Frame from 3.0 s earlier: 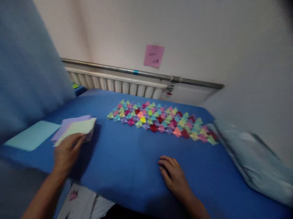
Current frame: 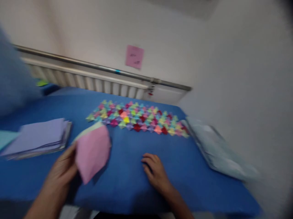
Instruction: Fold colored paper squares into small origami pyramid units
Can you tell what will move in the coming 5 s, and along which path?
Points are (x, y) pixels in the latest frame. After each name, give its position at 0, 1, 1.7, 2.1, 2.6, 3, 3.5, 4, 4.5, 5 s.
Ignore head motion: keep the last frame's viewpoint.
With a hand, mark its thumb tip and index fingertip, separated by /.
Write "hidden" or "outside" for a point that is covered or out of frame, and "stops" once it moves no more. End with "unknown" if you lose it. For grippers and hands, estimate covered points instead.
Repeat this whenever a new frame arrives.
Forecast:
bunch of pink and pale green paper sheets: (92, 150) (75, 147) (73, 149) stops
lavender paper square: (38, 135) (38, 135) (38, 135) (37, 128) (110, 151) (128, 169) (132, 180) (135, 179) (136, 176) (135, 174)
left hand: (86, 141)/(86, 141) (45, 139)/(45, 138) (39, 144)/(45, 145) (31, 141)/(34, 143) (100, 167)/(104, 167) (120, 186)/(124, 186) (112, 191)/(120, 177) (119, 187)/(126, 179) (124, 189)/(130, 181) (122, 179)/(122, 157)
right hand: (145, 164)/(140, 162) (143, 163)/(140, 160) (142, 162)/(140, 160) (142, 162)/(140, 160) (144, 166)/(140, 164) (145, 190)/(141, 180) (148, 197)/(140, 191) (148, 190)/(144, 181) (148, 188)/(144, 184) (147, 180)/(150, 161)

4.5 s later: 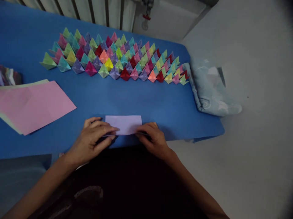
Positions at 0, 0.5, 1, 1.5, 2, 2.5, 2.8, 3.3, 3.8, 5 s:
lavender paper square: (124, 125) (123, 124) (124, 124) (126, 123) (127, 124) (128, 133) (127, 137) (128, 137) (119, 134) (124, 127)
left hand: (113, 137)/(119, 130) (110, 129)/(106, 110) (112, 128)/(108, 111) (109, 128)/(109, 113) (102, 141)/(119, 134) (126, 147)/(128, 136) (126, 147)/(127, 139) (127, 146)/(131, 142) (120, 145)/(124, 141) (120, 141)/(124, 140)
right hand: (138, 133)/(134, 130) (137, 126)/(140, 110) (139, 128)/(137, 129) (139, 128)/(137, 129) (139, 128)/(137, 129) (139, 137)/(135, 137) (139, 146)/(136, 136) (138, 146)/(131, 142) (136, 140)/(132, 136) (140, 136)/(137, 137)

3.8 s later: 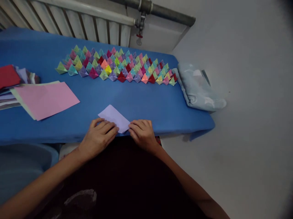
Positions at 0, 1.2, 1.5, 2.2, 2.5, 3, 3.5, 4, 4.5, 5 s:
lavender paper square: (114, 119) (116, 117) (116, 115) (116, 115) (115, 115) (115, 115) (116, 115) (114, 117) (115, 125) (122, 125)
left hand: (115, 131)/(119, 129) (115, 127)/(119, 127) (117, 125)/(117, 126) (119, 121)/(115, 124) (118, 121)/(115, 124) (118, 120)/(113, 123) (115, 121)/(117, 120) (102, 131)/(116, 125) (112, 135)/(115, 131) (111, 121)/(111, 120)
right hand: (130, 128)/(127, 126) (133, 124)/(131, 126) (133, 123)/(132, 126) (132, 122)/(133, 125) (132, 122)/(133, 125) (132, 121)/(133, 125) (133, 123)/(132, 124) (132, 125)/(127, 123) (130, 133)/(128, 135) (124, 116)/(124, 108)

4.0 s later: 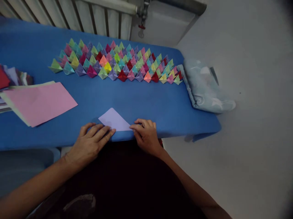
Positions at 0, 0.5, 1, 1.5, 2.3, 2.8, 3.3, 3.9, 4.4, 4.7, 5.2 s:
lavender paper square: (114, 121) (116, 131) (123, 133) (124, 131) (122, 127) stops
left hand: (102, 137)/(117, 131) (113, 143)/(116, 138) (112, 129)/(112, 127) (116, 134)/(121, 133) (117, 138)/(120, 137) (117, 132)/(116, 134) (117, 130)/(115, 133) (117, 129)/(114, 132) (117, 130)/(111, 131) (114, 129)/(114, 126) (111, 141)/(121, 133)
right hand: (134, 130)/(129, 127) (133, 141)/(130, 142) (125, 124)/(126, 115) (134, 126)/(127, 123) (136, 133)/(133, 132) (137, 130)/(135, 132) stops

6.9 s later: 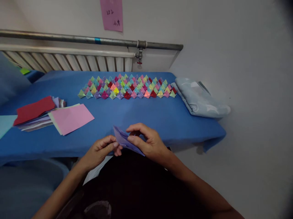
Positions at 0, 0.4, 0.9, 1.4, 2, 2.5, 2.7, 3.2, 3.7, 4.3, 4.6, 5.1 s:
lavender paper square: (126, 141) (126, 145) (128, 145) (131, 146) (132, 142) (130, 144) (130, 144) (129, 146) (127, 148) (123, 147) (126, 152) (127, 143)
left hand: (119, 142)/(120, 147) (120, 145)/(121, 150) (121, 146)/(121, 152) (124, 149)/(122, 155) (128, 131)/(129, 139) (127, 133)/(125, 142) (126, 134)/(125, 143) (126, 136)/(124, 142) (123, 138)/(121, 142) (121, 139)/(116, 142) (125, 141)/(121, 144) (129, 138)/(121, 142)
right hand: (129, 137)/(126, 133) (126, 140)/(126, 135) (127, 142)/(125, 135) (132, 147)/(125, 134) (131, 136)/(126, 137) (128, 137)/(126, 138) (128, 138)/(126, 138) (128, 139)/(124, 139) (127, 140)/(120, 140) (136, 135)/(133, 134) (125, 144)/(123, 133) (126, 137)/(126, 131)

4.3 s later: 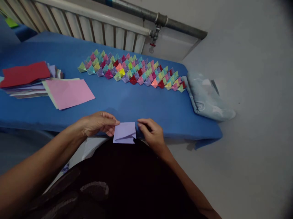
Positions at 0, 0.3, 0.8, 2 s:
lavender paper square: (125, 133) (128, 138) (130, 129) (134, 129)
left hand: (124, 124)/(118, 126) (128, 126)/(123, 129) (132, 124)/(124, 127) (129, 130)/(123, 125)
right hand: (139, 123)/(136, 121) (128, 130)/(127, 118) (129, 123)/(130, 117) (138, 116)/(137, 120)

